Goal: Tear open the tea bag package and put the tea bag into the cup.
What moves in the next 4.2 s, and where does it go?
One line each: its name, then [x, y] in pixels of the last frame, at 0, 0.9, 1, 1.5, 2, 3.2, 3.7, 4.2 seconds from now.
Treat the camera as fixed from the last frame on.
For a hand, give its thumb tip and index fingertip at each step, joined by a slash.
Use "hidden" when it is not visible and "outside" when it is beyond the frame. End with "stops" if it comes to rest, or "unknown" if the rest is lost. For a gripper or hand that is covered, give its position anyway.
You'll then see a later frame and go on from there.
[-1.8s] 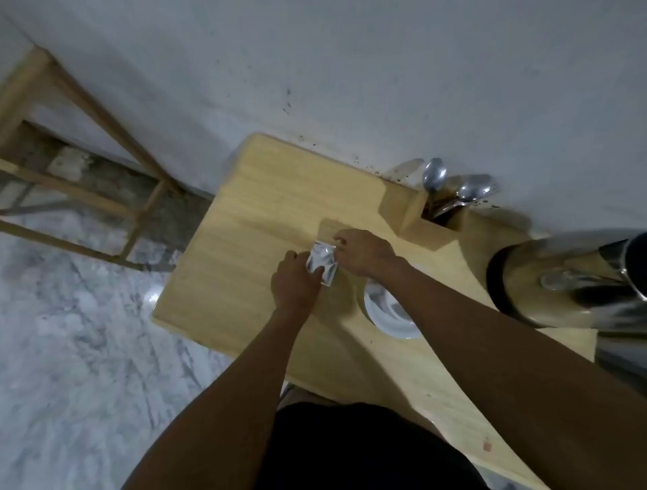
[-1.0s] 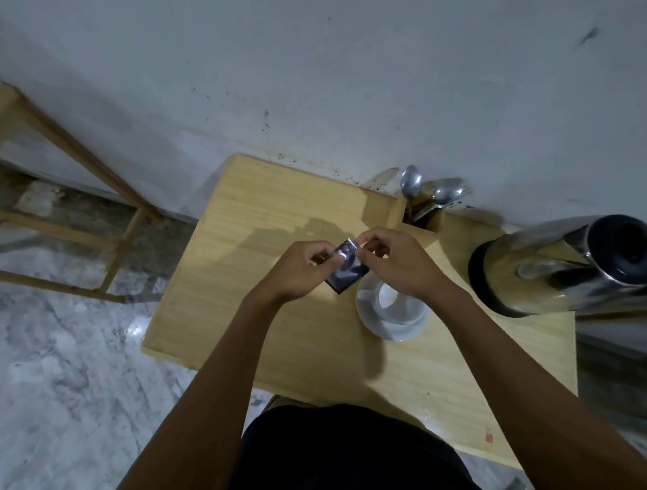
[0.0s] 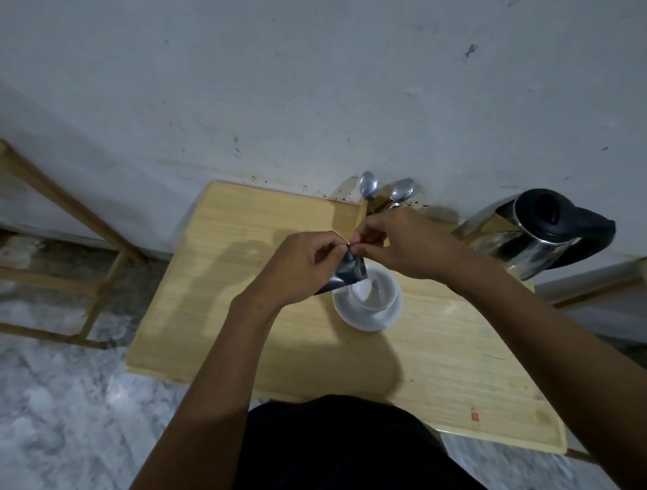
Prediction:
small foil tea sachet: [346, 271] [335, 260] [332, 258] [335, 259] [331, 246] [305, 248] [287, 265] [288, 261]
torn foil strip: hidden hidden hidden hidden hidden [351, 257] [316, 279] [312, 273]
left hand: [343, 246]/[351, 257] [332, 223]/[343, 238] [328, 221]/[341, 237] [330, 226]/[343, 236] [325, 215]/[340, 225] [297, 229]/[307, 226] [273, 251]/[279, 246] [272, 249]/[275, 244]
right hand: [352, 248]/[352, 248] [349, 229]/[351, 233] [347, 226]/[349, 231] [345, 235]/[343, 236] [345, 220]/[345, 219] [358, 244]/[363, 238] [317, 268]/[310, 267] [321, 239]/[316, 244]

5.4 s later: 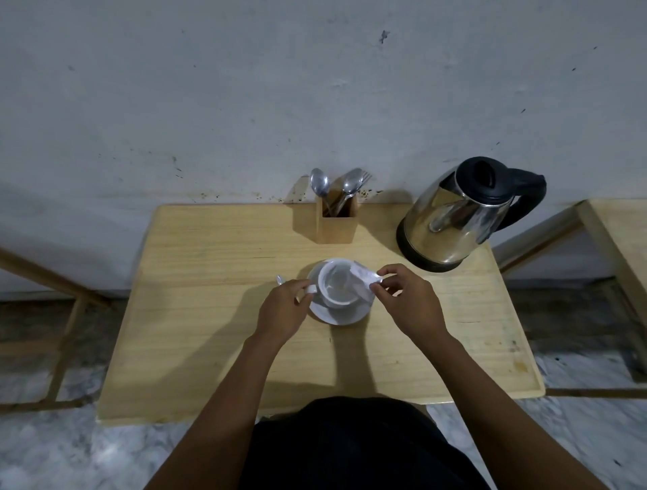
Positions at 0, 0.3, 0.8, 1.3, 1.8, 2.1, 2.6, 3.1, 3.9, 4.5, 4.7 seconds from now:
small foil tea sachet: [365, 280] [357, 275] [355, 272] [354, 273] [353, 271] [350, 273] [350, 274] [349, 271] [339, 271] [344, 272] [345, 270]
left hand: [315, 291]/[316, 281] [314, 290]/[316, 282] [312, 293]/[316, 282] [314, 291]/[316, 281] [314, 291]/[316, 282] [313, 291]/[316, 281] [314, 291]/[315, 282] [315, 290]/[316, 280] [326, 270]/[330, 266] [328, 272]/[330, 271] [331, 273]/[333, 273]
right hand: [373, 284]/[377, 276] [370, 273]/[366, 259] [368, 269]/[369, 263] [367, 268]/[367, 260] [363, 268]/[366, 258] [361, 268]/[361, 260] [361, 267]/[361, 255] [360, 266]/[358, 255] [349, 270]/[345, 266] [356, 275]/[354, 270] [357, 270]/[355, 267]

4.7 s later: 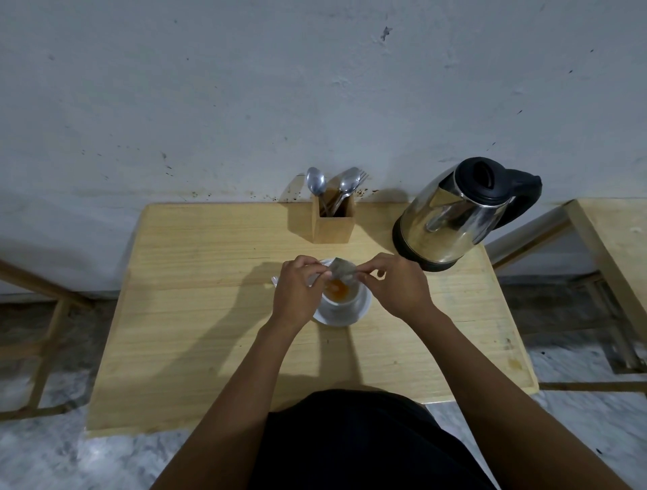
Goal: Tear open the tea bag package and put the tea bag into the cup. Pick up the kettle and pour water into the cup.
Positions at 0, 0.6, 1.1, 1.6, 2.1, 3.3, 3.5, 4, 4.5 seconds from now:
small foil tea sachet: [343, 271] [311, 270] [278, 292] [278, 287] [273, 291] stops
steel electric kettle with black lid: [456, 214] [456, 214] [456, 214] [456, 214] [456, 214] [453, 216] [452, 216] [452, 214] [446, 225]
left hand: [329, 274]/[331, 274] [299, 271]/[303, 286] [270, 295]/[256, 287] [290, 301]/[290, 299] [319, 278]/[319, 283] [321, 280]/[322, 284] stops
right hand: [356, 272]/[354, 268] [336, 286]/[335, 268] [330, 298]/[341, 259] [327, 300]/[338, 268] [421, 254]/[426, 236] [508, 175]/[518, 195] [511, 175]/[520, 196] [507, 177]/[519, 194] [478, 185]/[514, 185]

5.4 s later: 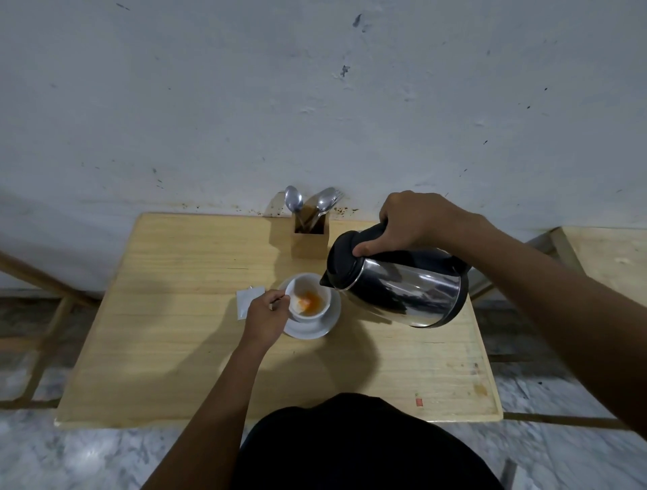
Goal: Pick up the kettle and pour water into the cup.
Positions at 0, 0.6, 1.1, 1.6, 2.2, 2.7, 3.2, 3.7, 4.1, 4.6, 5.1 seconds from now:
steel electric kettle with black lid: [397, 280] [400, 274] [408, 271] [412, 270] [414, 273] [414, 273] [401, 266] [419, 238] stops
right hand: [353, 249]/[400, 235] [351, 247]/[395, 226] [357, 248]/[399, 223] [360, 246]/[403, 222] [361, 248]/[406, 223] [365, 247]/[410, 224] [400, 232]/[442, 226] [460, 204]/[481, 219] [462, 205]/[476, 218] [474, 201]/[479, 222] [474, 202]/[484, 226]

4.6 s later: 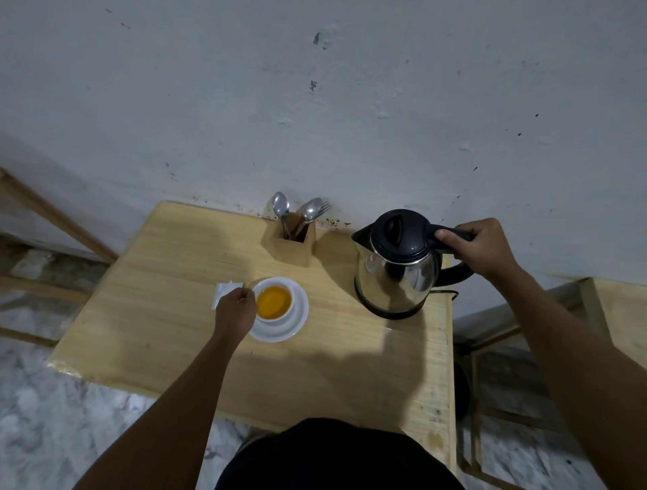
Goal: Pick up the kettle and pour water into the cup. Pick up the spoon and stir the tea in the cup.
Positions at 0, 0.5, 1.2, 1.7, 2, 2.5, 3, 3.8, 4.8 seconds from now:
steel electric kettle with black lid: [396, 264] [400, 263] [404, 264] [405, 266] [421, 264] stops
metal spoon: [283, 215] [283, 215] [283, 215] [283, 215] [283, 215] [284, 212] [289, 206] [300, 297] [275, 312]
right hand: [438, 228]/[457, 254] [445, 230]/[462, 258] [456, 228]/[466, 263] [449, 235]/[453, 229] [325, 227]/[323, 223] [285, 224]/[291, 227] [283, 211]/[290, 222] [306, 307]/[296, 309] [279, 303]/[283, 307]

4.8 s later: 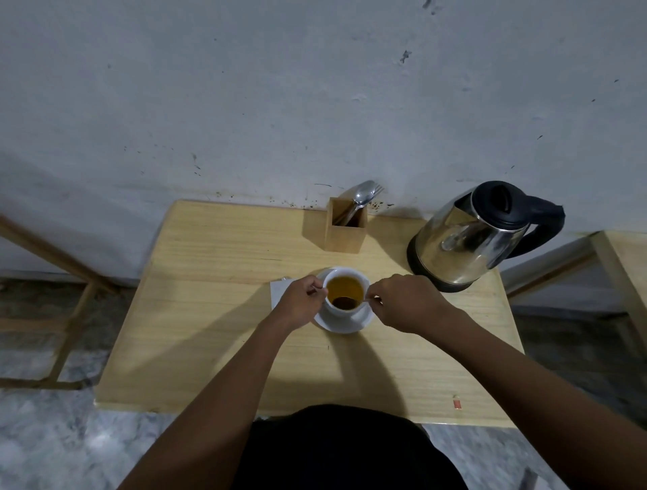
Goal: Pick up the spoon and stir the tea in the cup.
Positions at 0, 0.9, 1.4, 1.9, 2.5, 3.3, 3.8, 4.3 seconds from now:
metal spoon: [362, 301] [357, 288] [354, 289] [353, 282] [357, 289] [377, 288] [373, 292] [374, 297]
right hand: [371, 291]/[368, 294] [369, 272]/[371, 275] [367, 274]/[368, 277] [361, 274]/[366, 279] [371, 274]/[375, 279] [395, 311]/[393, 299] [391, 314]/[387, 303] [392, 319]/[389, 309]

